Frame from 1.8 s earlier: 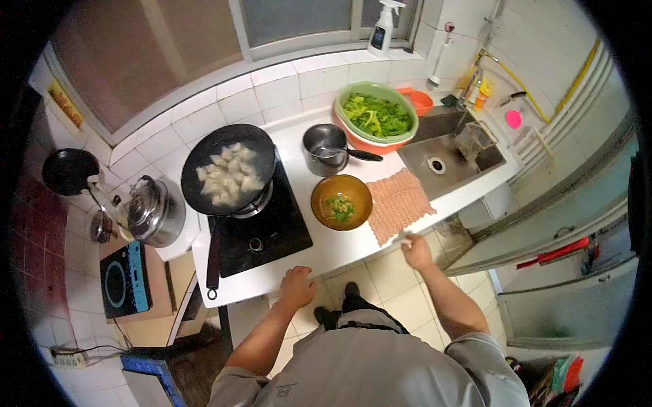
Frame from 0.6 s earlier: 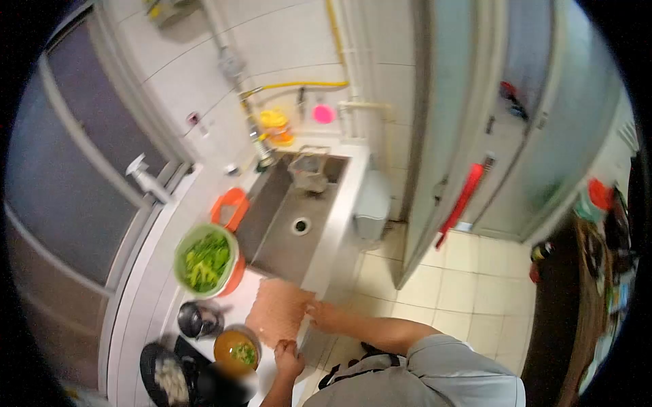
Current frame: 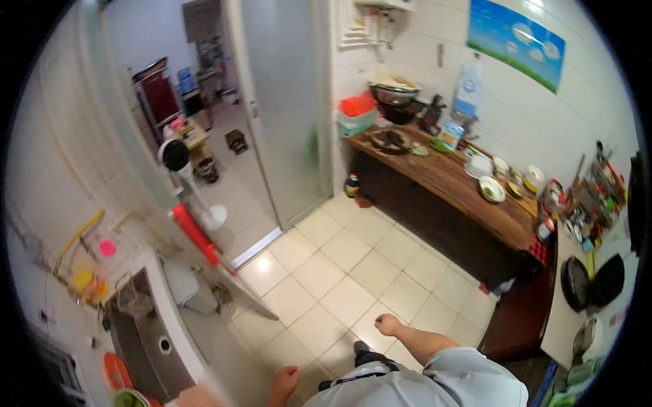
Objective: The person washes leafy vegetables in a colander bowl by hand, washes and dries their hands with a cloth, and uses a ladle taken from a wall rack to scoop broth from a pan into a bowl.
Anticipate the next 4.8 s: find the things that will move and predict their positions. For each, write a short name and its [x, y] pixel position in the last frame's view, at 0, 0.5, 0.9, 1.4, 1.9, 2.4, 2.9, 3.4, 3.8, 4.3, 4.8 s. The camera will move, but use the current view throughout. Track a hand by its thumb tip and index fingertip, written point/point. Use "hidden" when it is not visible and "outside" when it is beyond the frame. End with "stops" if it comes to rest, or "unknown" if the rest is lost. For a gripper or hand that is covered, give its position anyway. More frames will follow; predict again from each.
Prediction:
left hand: [296, 372]/[296, 369] [338, 326]/[336, 325] [372, 268]/[370, 268] [356, 235]/[354, 238] [386, 219]/[384, 222] [435, 192]/[433, 193] [460, 185]/[463, 185] [468, 206]/[471, 207] [466, 224]/[472, 221] [459, 315]/[460, 324] [469, 342]/[469, 345]
right hand: [375, 324]/[377, 322] [430, 301]/[430, 304] [439, 289]/[437, 291] [441, 249]/[439, 251] [455, 227]/[453, 229] [475, 224]/[473, 226] [474, 243]/[472, 247] [457, 261]/[456, 263] [433, 304]/[431, 306] [384, 317]/[385, 316] [379, 353]/[380, 353]

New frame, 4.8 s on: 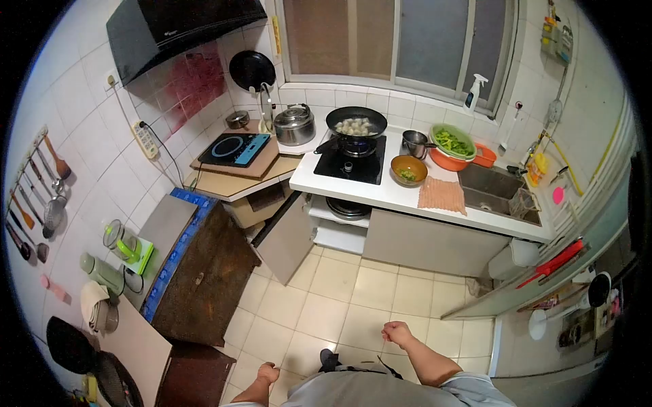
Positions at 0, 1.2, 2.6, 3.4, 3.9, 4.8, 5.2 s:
left hand: [278, 368]/[273, 365] [329, 255]/[326, 255] [338, 191]/[338, 182] [338, 195]/[337, 183] [336, 192]/[338, 185] stops
right hand: [384, 328]/[382, 330] [392, 230]/[391, 232] [382, 201]/[384, 192] stops

